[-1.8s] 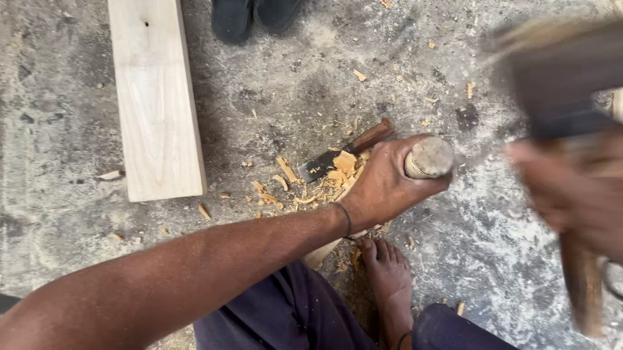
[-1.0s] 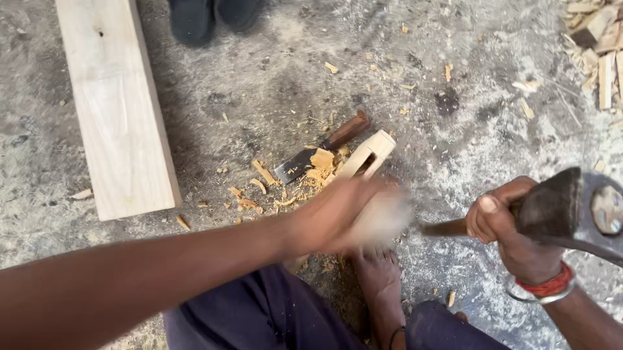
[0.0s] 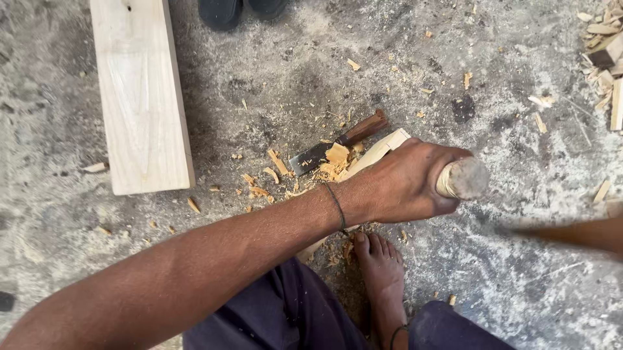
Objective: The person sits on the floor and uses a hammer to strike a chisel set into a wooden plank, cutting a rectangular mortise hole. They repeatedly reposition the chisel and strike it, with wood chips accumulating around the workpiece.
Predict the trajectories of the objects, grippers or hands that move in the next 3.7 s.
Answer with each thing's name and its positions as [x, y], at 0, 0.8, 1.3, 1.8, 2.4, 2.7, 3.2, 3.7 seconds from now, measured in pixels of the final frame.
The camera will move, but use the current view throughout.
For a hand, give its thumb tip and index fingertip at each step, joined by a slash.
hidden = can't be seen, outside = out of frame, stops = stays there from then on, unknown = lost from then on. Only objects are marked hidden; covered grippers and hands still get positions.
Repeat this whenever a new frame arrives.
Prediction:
wooden-handled adze hammer: [584, 234] [562, 229] [569, 230] [571, 236] [576, 241] [575, 236] [570, 235] [568, 240]
narrow chisel with pale-topped handle: [458, 179] [382, 227] [459, 120] [475, 95] [476, 66] [466, 75] [460, 95] [363, 104]
left hand: [455, 203]/[474, 162] [405, 247]/[404, 233] [479, 139]/[481, 115] [479, 127]/[478, 93] [502, 87]/[482, 94] [498, 88]/[486, 67] [481, 112]/[456, 114] [373, 119]/[348, 97]
right hand: [374, 255]/[370, 238] [518, 215]/[522, 242] [535, 209]/[536, 238] [535, 213]/[533, 242] [541, 215]/[542, 244] [539, 210]/[540, 237] [533, 208]/[531, 239] [530, 216]/[528, 244]

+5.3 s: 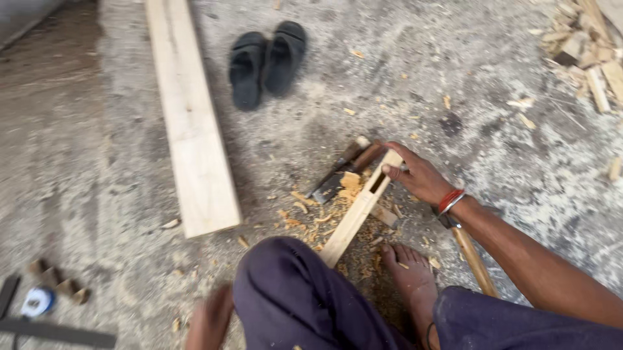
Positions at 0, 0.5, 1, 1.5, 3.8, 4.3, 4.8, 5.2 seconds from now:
long wooden plank with mortise: [347, 231] [352, 220] [342, 223] [362, 227] [354, 222] outside outside [354, 238]
left hand: [242, 288]/[238, 284] [264, 323]/[260, 315] unknown
right hand: [390, 168]/[392, 145] [383, 161]/[387, 145] [382, 175]/[381, 163] [400, 170]/[398, 173] [386, 162]/[390, 159] unknown

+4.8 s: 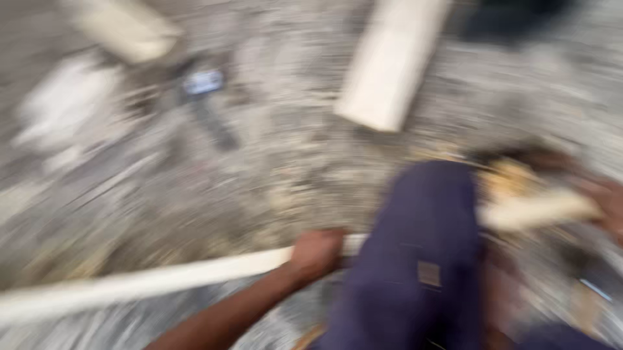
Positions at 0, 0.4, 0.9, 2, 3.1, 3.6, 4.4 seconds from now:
wooden-handled adze hammer: outside outside outside [604, 308] outside outside outside
narrow chisel with pale-topped handle: [535, 153] [535, 153] [535, 153] [490, 161] outside outside outside
long wooden plank with mortise: [268, 262] [471, 227] [478, 238] stops
left hand: [351, 261]/[343, 237] [289, 251]/[293, 241] [304, 195]/[303, 187] [524, 174]/[546, 164] outside outside outside
right hand: [580, 185]/[576, 182] [574, 196]/[573, 199] [600, 267]/[615, 270] [581, 323]/[546, 326] outside outside outside

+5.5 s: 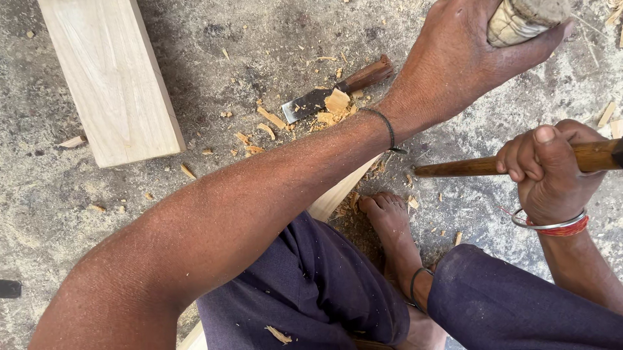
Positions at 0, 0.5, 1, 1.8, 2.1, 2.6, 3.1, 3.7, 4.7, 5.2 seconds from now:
wooden-handled adze hammer: [592, 156] [531, 181] outside [591, 172] [582, 175] [576, 172] outside [575, 162] [584, 186] [584, 184]
narrow chisel with pale-topped handle: [518, 21] [533, 39] [505, 72] [505, 16] [495, 24] [512, 38] [518, 43] [526, 82] [511, 33] [530, 48]
left hand: [552, 50]/outside [552, 72]/[542, 1] [530, 96]/[529, 32] [551, 45]/[539, 8] [533, 49]/[525, 10] [549, 72]/[541, 21] [540, 74]/[535, 16] [548, 90]/[542, 37] [550, 66]/[535, 20] [558, 89]/[552, 23]
right hand: [541, 139]/[537, 172] [498, 147]/[500, 180] [520, 129]/[516, 168] [544, 151]/[537, 175] [532, 152]/[527, 181] [526, 157]/[522, 177] [371, 206]/[366, 199] [542, 145]/[541, 167] [538, 158]/[534, 183] [538, 150]/[536, 178]

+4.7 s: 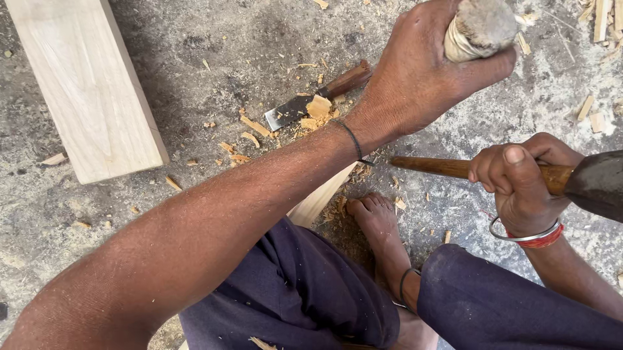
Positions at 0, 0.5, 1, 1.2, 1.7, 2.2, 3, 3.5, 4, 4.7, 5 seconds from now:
wooden-handled adze hammer: [557, 179] [556, 176] [592, 98] [605, 70] [553, 180] [556, 168] [557, 171] [522, 171] [561, 70] [567, 75] [550, 166]
narrow chisel with pale-topped handle: [475, 34] [495, 47] [494, 44] [476, 52] [460, 36] [459, 21] [461, 28] [493, 41] [472, 66] [462, 109] [473, 41]
left hand: [513, 64]/[497, 21] [524, 85]/[515, 22] [515, 85]/[508, 22] [500, 88]/[498, 39] [527, 61]/[511, 25] [500, 50]/[489, 21] [503, 55]/[489, 20] [521, 86]/[517, 27] [501, 100]/[500, 53] [489, 132]/[481, 109] [520, 98]/[512, 71]
right hand: [512, 153]/[511, 178] [511, 145]/[512, 173] [361, 201]/[357, 198] [522, 105]/[514, 142] [503, 150]/[507, 174] [515, 144]/[516, 170] [516, 155]/[516, 175] [428, 179]/[430, 187] [486, 149]/[480, 137] [397, 177]/[399, 181] [514, 158]/[511, 171]

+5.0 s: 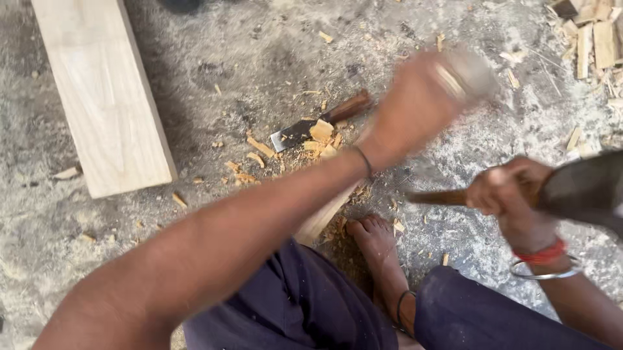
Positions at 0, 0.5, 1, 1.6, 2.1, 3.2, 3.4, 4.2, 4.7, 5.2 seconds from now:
wooden-handled adze hammer: [540, 192] [554, 197] [541, 199] [598, 112] [604, 217] [556, 194] [558, 198] [555, 195] [562, 188] [595, 227]
narrow chisel with pale-topped handle: [461, 78] [450, 50] [455, 63] [473, 82] [479, 95] [504, 108] [452, 65] [463, 77] [466, 73] [465, 98]
left hand: [506, 129]/[497, 105] [479, 83]/[463, 58] [487, 93]/[479, 64] [499, 110]/[494, 69] [494, 128]/[488, 95] [520, 121]/[502, 101] [513, 108]/[493, 74] [497, 110]/[485, 96] [494, 105]/[487, 75] [491, 131]/[489, 102]
right hand: [505, 184]/[504, 196] [514, 180]/[513, 198] [504, 186]/[503, 207] [360, 233]/[356, 227] [358, 230]/[354, 222] [517, 171]/[512, 195] [523, 176]/[517, 200] [517, 181]/[513, 203] [375, 216]/[374, 215] [443, 190]/[438, 178]

